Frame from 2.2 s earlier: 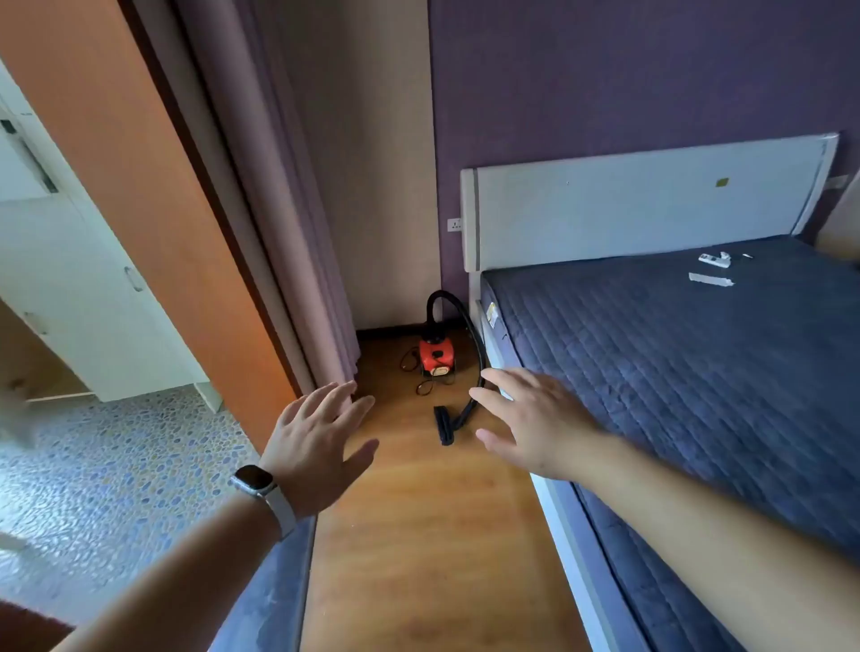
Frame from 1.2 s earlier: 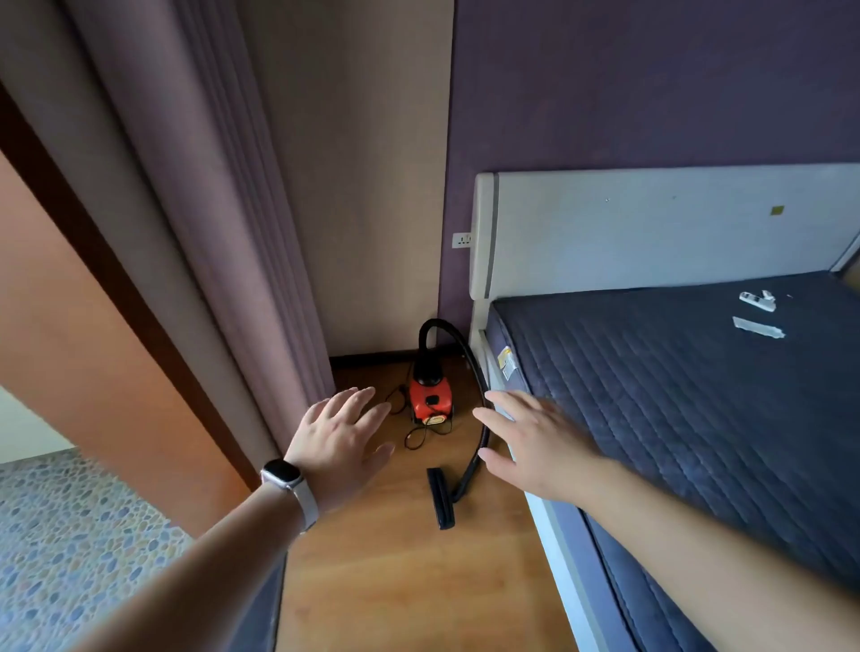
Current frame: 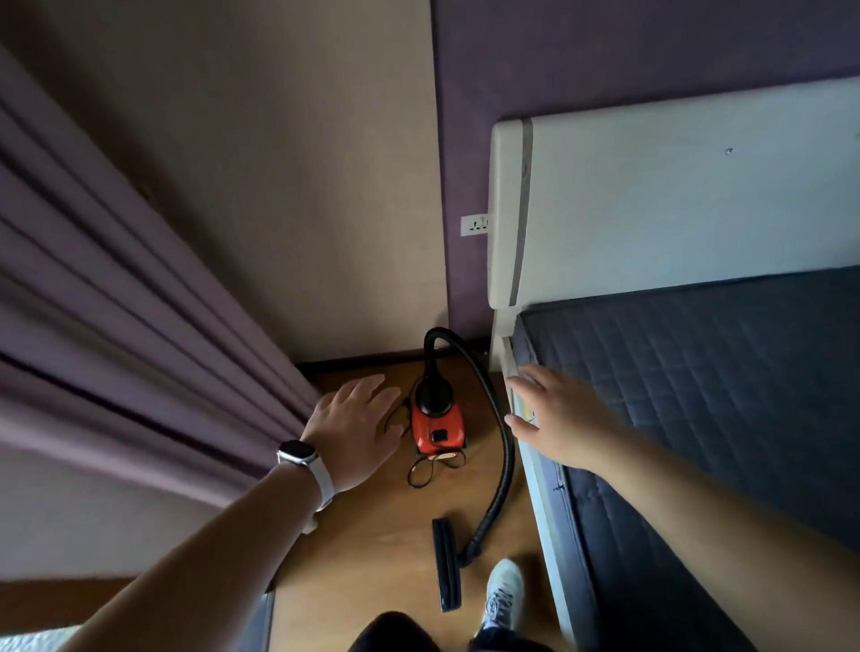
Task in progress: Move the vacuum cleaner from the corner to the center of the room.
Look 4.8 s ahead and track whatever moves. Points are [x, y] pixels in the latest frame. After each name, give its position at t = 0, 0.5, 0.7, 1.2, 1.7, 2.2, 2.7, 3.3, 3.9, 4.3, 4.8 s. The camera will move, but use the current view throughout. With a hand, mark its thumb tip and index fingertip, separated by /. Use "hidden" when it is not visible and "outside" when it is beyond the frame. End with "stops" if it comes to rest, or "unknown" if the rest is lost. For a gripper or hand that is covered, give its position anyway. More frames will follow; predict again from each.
red and black vacuum cleaner: [437, 418] [437, 418] [437, 418] [437, 418] [440, 418] [437, 421] [426, 422] [414, 402] [395, 358] [433, 350] [540, 483]
black power cord with plug: [421, 470] [421, 470] [421, 470] [421, 470] [421, 470] [408, 401] [403, 389] [385, 354] [367, 285] [393, 271] [505, 407]
left hand: [402, 419]/[398, 377] [405, 361]/[403, 346] [407, 359]/[406, 348] [433, 391]/[427, 396] [443, 394]/[434, 393] [441, 394]/[442, 399] [435, 389]/[434, 389] [420, 361]/[417, 356] [409, 309]/[406, 308] [455, 305]/[457, 305] [620, 477]/[612, 471]
right hand: [507, 415]/[510, 384] [483, 365]/[496, 349] [474, 359]/[488, 340] [476, 393]/[492, 379] [481, 410]/[495, 401] [486, 426]/[492, 424] [479, 413]/[485, 417] [474, 378]/[475, 377] [490, 359]/[493, 360] [555, 382]/[562, 381] outside

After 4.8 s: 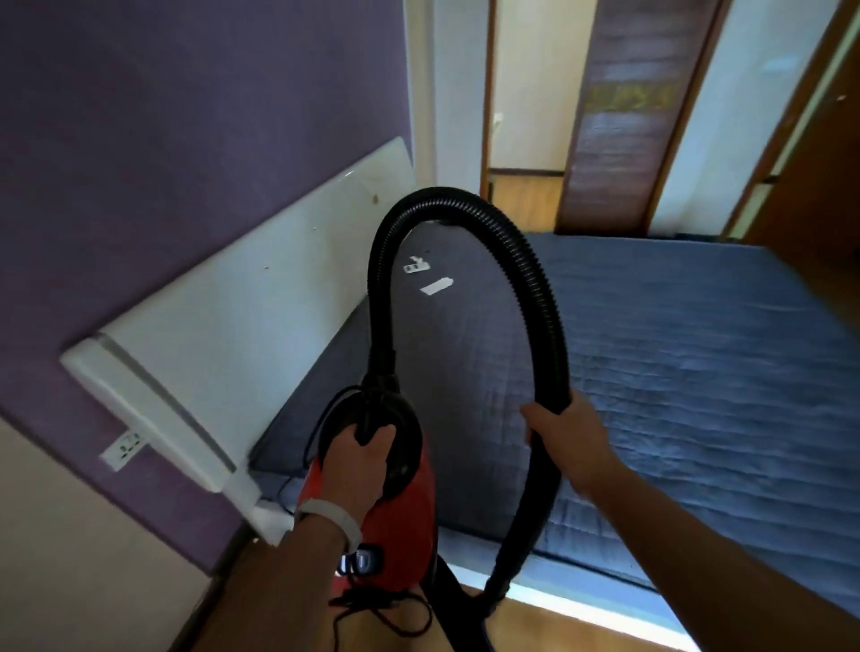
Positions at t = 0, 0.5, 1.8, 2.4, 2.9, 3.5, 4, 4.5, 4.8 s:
red and black vacuum cleaner: [376, 491] [757, 524] outside outside outside outside outside outside outside
black power cord with plug: [306, 457] [668, 637] outside outside outside outside outside outside outside
left hand: [390, 423]/[388, 430] [735, 430]/[728, 462] outside outside outside outside outside outside outside
right hand: [525, 410]/[534, 420] outside outside unknown

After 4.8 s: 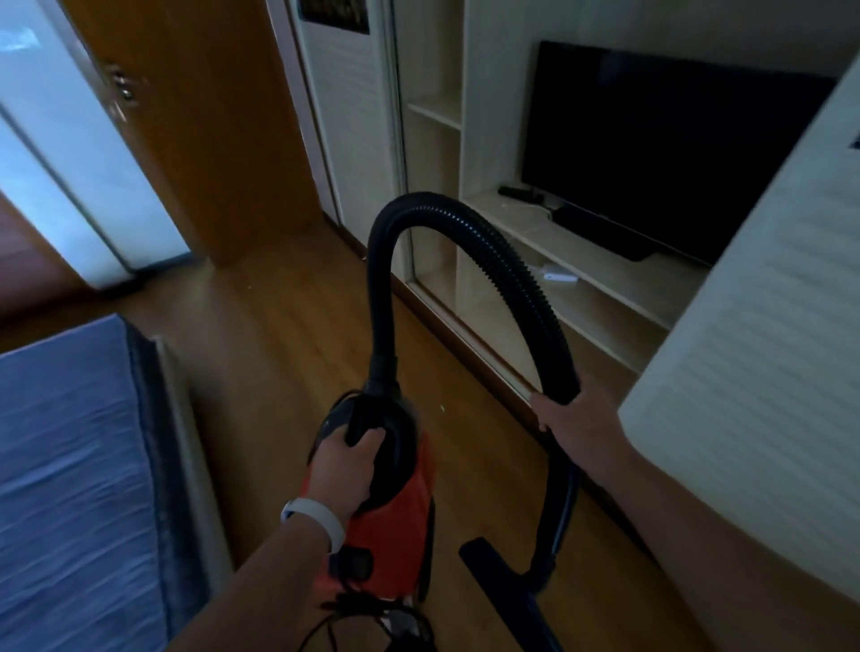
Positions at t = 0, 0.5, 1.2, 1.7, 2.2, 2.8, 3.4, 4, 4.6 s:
red and black vacuum cleaner: [376, 497] [263, 351] [234, 256] [217, 216] [144, 196] [114, 184] [98, 150] [54, 157] outside
black power cord with plug: [363, 609] [261, 422] [245, 307] [233, 256] [155, 231] [126, 215] [117, 176] [71, 183] [3, 182]
left hand: [377, 430]/[368, 457] [269, 313]/[276, 327] [229, 234]/[233, 239] [204, 197]/[208, 201] [140, 179]/[145, 184] [109, 171]/[115, 179] [84, 144]/[88, 149] [44, 155]/[49, 160] outside
right hand: [529, 399]/[540, 400] [379, 269]/[386, 274] [310, 190]/[317, 195] [271, 157]/[277, 162] [202, 143]/[206, 142] [163, 133]/[170, 136] [135, 112]/[140, 112] [84, 117]/[86, 115] [1, 112]/[1, 108]

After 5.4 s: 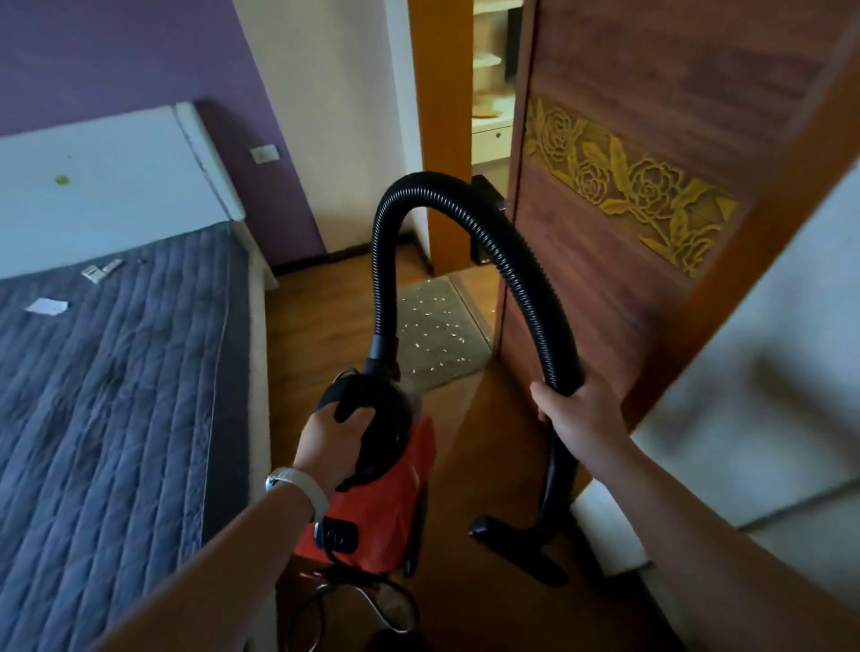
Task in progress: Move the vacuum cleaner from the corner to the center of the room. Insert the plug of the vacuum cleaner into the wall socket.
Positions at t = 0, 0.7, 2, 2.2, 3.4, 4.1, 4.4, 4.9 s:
red and black vacuum cleaner: [368, 470] [273, 303] [245, 184] [241, 177] [286, 152] [313, 186] [326, 216] [345, 243]
black power cord with plug: [349, 585] [271, 387] [248, 247] [241, 235] [269, 180] [295, 203] [314, 231] [335, 233]
left hand: [367, 404]/[365, 417] [282, 271]/[280, 279] [245, 164]/[246, 171] [244, 161]/[245, 166] [295, 141]/[291, 144] [323, 180]/[321, 181] [336, 209]/[333, 213] [353, 237]/[352, 241]
right hand: [530, 387]/[542, 399] [384, 237]/[389, 241] [312, 141]/[317, 141] [305, 135]/[308, 134] [334, 139]/[339, 138] [352, 179]/[355, 178] [364, 215]/[365, 214] [381, 241]/[382, 243]

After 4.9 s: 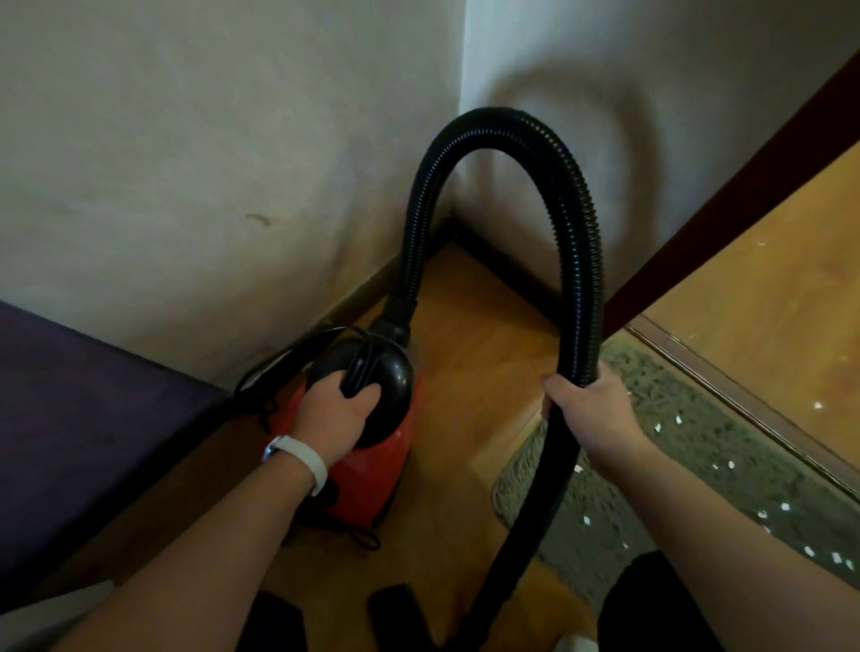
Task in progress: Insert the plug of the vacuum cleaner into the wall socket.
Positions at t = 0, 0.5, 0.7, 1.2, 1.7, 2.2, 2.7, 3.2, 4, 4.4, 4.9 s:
red and black vacuum cleaner: [356, 430] [384, 423] [382, 421] [377, 423] [359, 438] [359, 438] [359, 438] [359, 438] [353, 445] [373, 432] [396, 425]
black power cord with plug: [262, 376] [285, 375] [268, 392] [268, 392] [280, 377] [283, 407] [277, 389] [276, 434] [189, 438] [197, 434] [238, 429]
left hand: [376, 384]/[372, 399] [400, 371]/[396, 388] [398, 372]/[393, 385] [386, 385]/[380, 372] [309, 385]/[294, 375] [326, 391]/[299, 417] [268, 379]/[244, 417] [269, 422]/[221, 466] [168, 419]/[105, 458] [201, 412]/[138, 446] [242, 410]/[186, 446]
right hand: [544, 382]/[552, 393] [546, 367]/[552, 369] [524, 349]/[534, 347] [466, 327]/[489, 291] [374, 388]/[378, 362] [337, 410]/[335, 358] [397, 379]/[418, 399] [403, 372]/[412, 395] [359, 426]/[334, 406] [388, 408]/[369, 404] [409, 399]/[389, 387]

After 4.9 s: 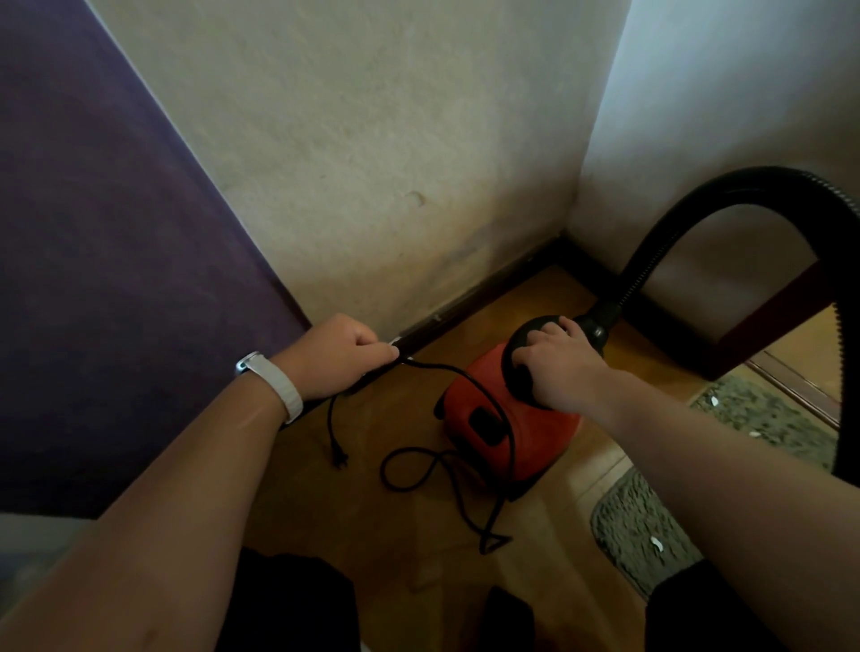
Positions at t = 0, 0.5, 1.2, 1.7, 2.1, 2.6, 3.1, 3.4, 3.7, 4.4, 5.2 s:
black power cord with plug: [396, 359] [443, 356] [416, 369] [437, 348] [424, 325] [422, 350] [379, 295] [317, 229] [63, 134] outside outside
left hand: [396, 347]/[352, 364] [444, 343]/[401, 359] [400, 349]/[363, 375] [433, 343]/[409, 365] [418, 335]/[388, 371] [421, 344]/[397, 367] [389, 287]/[369, 279] [347, 243]/[354, 239] [145, 156]/[177, 177] outside outside
right hand: [535, 378]/[512, 367] [447, 391]/[435, 352] [557, 335]/[588, 345] [496, 354]/[515, 370] [497, 345]/[513, 353] [500, 346]/[511, 363] [436, 336]/[443, 360] [378, 324]/[389, 354] [230, 264]/[258, 301] outside outside

